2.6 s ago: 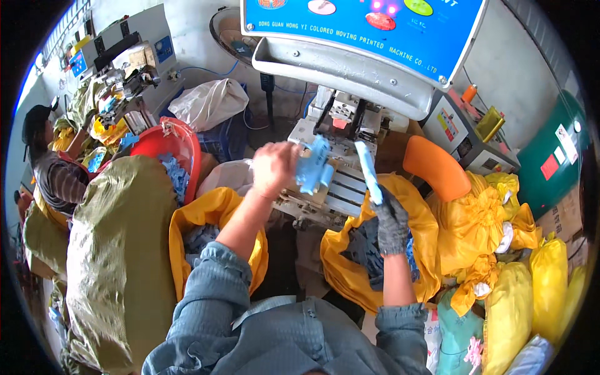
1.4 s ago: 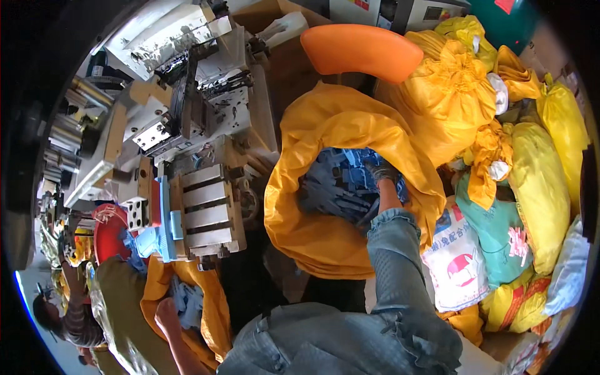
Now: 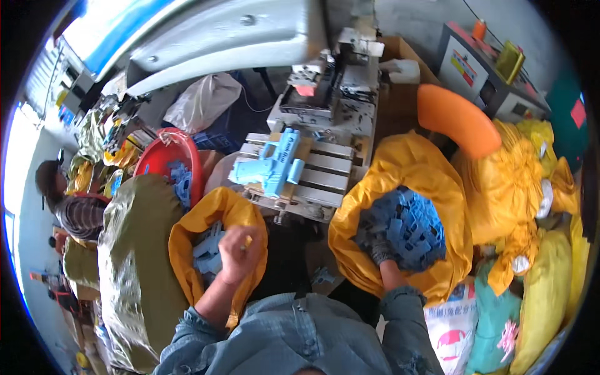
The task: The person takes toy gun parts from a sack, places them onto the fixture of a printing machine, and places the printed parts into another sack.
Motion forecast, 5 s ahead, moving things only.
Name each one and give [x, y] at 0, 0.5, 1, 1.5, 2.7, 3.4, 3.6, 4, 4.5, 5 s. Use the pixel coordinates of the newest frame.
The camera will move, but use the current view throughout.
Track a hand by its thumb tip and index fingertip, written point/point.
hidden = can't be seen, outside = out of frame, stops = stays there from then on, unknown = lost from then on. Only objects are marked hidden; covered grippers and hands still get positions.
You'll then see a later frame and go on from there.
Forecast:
light blue toy gun part: [274, 167] [272, 149] [224, 247] [219, 245] [219, 245] [219, 245] hidden hidden hidden hidden
light blue toy gun part: hidden [389, 212] [268, 171] [279, 164] [279, 164] [279, 164] [284, 156] [208, 216] [220, 245] [220, 245]
light blue toy gun part: hidden hidden hidden hidden [377, 255] [413, 209] [370, 163] [273, 168] stops
left hand: [255, 237]/[257, 233] [244, 143]/[245, 143] [202, 245]/[204, 247] [197, 244]/[193, 243] [364, 239]/[368, 236] [266, 173]/[263, 162] [257, 147]/[258, 150] [186, 220]/[194, 223] [191, 242]/[190, 241] [297, 262]/[297, 260]
right hand: [368, 234]/[375, 233] [397, 227]/[399, 221] [300, 177]/[291, 159] [363, 246]/[369, 234] [376, 284]/[387, 271] [404, 238]/[417, 221] [375, 203]/[389, 174] [299, 176]/[289, 156] [336, 245]/[339, 230] [385, 232]/[389, 223]

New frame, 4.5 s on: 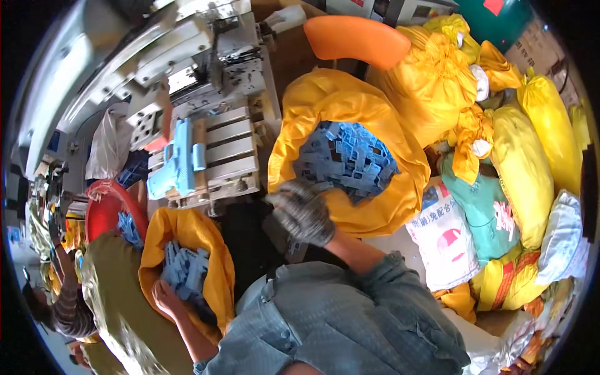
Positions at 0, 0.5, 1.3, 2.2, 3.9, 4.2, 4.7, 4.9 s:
light blue toy gun part: hidden hidden [310, 190] [302, 131] [174, 171] stops
light blue toy gun part: hidden hidden hidden hidden [317, 173] [315, 195] [276, 241] [263, 178]
left hand: [162, 281]/[161, 280] [254, 247]/[253, 244] [302, 195]/[310, 189] [163, 162]/[164, 171] [289, 227]/[282, 213] [309, 193]/[314, 190] [265, 229]/[271, 222] [169, 178]/[161, 168]
right hand: [279, 212]/[273, 197] [329, 174]/[329, 165] [325, 218]/[325, 197] [334, 150]/[332, 130] [326, 173]/[329, 163] [334, 221]/[329, 201] [312, 243]/[293, 225] [305, 190]/[296, 157]

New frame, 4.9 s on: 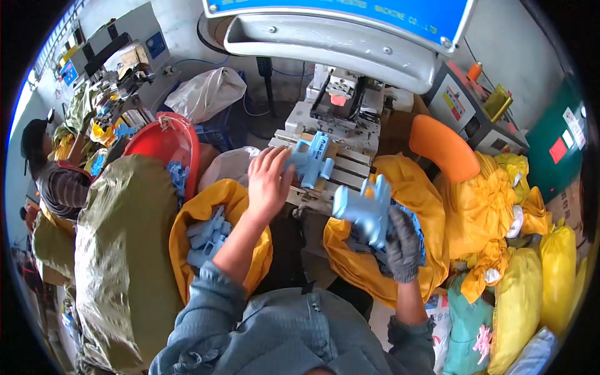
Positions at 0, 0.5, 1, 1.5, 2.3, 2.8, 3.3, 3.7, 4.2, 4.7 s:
light blue toy gun part: [310, 160] [210, 196] [211, 261] hidden hidden hidden hidden hidden hidden hidden
light blue toy gun part: [367, 210] [302, 164] [302, 162] [302, 162] [302, 162] [302, 162] [302, 162] [308, 158] [212, 225] hidden
light blue toy gun part: hidden hidden hidden hidden hidden [374, 244] [368, 238] [382, 191] [303, 164] [301, 162]
open yellow woven sack: [220, 239] [220, 239] [220, 239] [216, 264] [239, 252] stops
left hand: [291, 163]/[289, 151] [187, 198]/[191, 198] [182, 261]/[162, 249] [227, 284]/[217, 272] [220, 238]/[219, 237] [371, 266]/[376, 233] [360, 240]/[361, 227] [289, 148]/[285, 144] [188, 221]/[193, 223] [214, 231]/[214, 233]
right hand: [386, 233]/[392, 209] [320, 176]/[321, 160] [254, 235]/[265, 209] [263, 255]/[256, 249] [398, 254]/[412, 246] [370, 256]/[383, 242] [362, 268]/[378, 246] [394, 220]/[402, 199] [325, 179]/[320, 161] [368, 246]/[369, 238]

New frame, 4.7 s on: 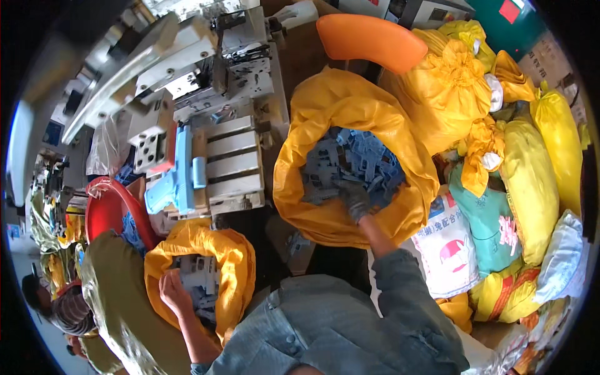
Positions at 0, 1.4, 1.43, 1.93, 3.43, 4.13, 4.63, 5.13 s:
light blue toy gun part: [177, 178] [177, 178] [177, 178] [177, 178] [177, 178] [175, 172] [177, 277] hidden
light blue toy gun part: hidden [327, 172] [326, 173] [316, 229] [335, 218] [250, 134] [180, 175] [179, 179]
left hand: [173, 273]/[176, 273] [292, 241]/[291, 236] [295, 233]/[294, 228] [299, 250]/[301, 221] [160, 209]/[152, 201] [145, 171]/[153, 177] [166, 274]/[175, 272] [175, 286]/[175, 287]
right hand: [332, 192]/[329, 182] [347, 182]/[348, 177] [348, 187]/[348, 182] [344, 230]/[343, 213] [355, 236]/[350, 222] [286, 161]/[285, 134] [207, 180]/[192, 161] [325, 176]/[323, 170]

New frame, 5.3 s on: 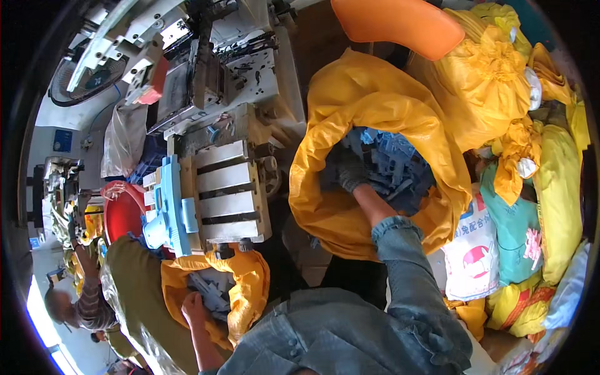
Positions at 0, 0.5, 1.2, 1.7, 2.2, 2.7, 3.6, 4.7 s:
light blue toy gun part: [170, 214] [170, 214] [170, 214] [170, 214] [158, 255] [209, 293] [209, 293] hidden
light blue toy gun part: hidden hidden [352, 209] [397, 172] [168, 213] stops
light blue toy gun part: hidden hidden hidden hidden hidden hidden [363, 203] [395, 165]
left hand: [198, 293]/[196, 292] [201, 284]/[201, 284] [191, 270]/[190, 266] [169, 217]/[160, 208] [146, 265]/[154, 257] [184, 297]/[189, 294] [185, 279]/[192, 284] [168, 209]/[158, 200]
right hand: [337, 163]/[338, 152] [347, 189]/[346, 174] [353, 210]/[362, 199] [406, 199]/[405, 180] [207, 212]/[186, 191] [278, 224]/[278, 207] [370, 200]/[375, 193] [410, 189]/[410, 178]

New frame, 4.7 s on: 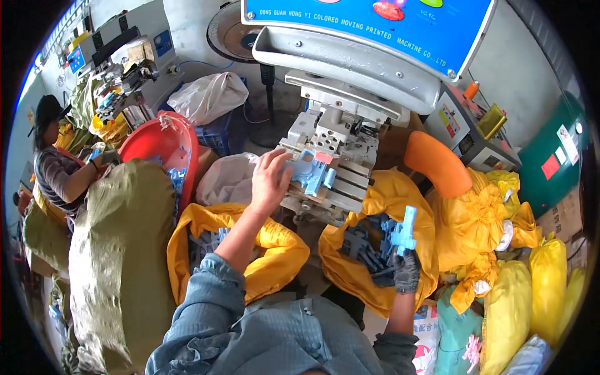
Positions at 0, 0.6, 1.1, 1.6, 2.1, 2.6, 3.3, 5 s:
light blue toy gun part: [310, 173] [230, 226] [216, 256] hidden hidden hidden hidden hidden
light blue toy gun part: [404, 232] [306, 167] [314, 169] stops
light blue toy gun part: hidden hidden hidden hidden [368, 267] [355, 277] [404, 235] [307, 171]
left hand: [290, 168]/[289, 158] [205, 217]/[206, 224] [196, 238]/[197, 239] [215, 242]/[213, 244] [234, 244]/[232, 246] [242, 235]/[240, 235] [294, 157]/[290, 158] [195, 230]/[194, 230]
right hand: [406, 251]/[406, 247] [323, 179]/[326, 170] [366, 235]/[369, 227] [405, 227]/[414, 224] [382, 252]/[394, 246] [364, 283]/[367, 275] [404, 254]/[403, 245] [392, 261]/[397, 259]

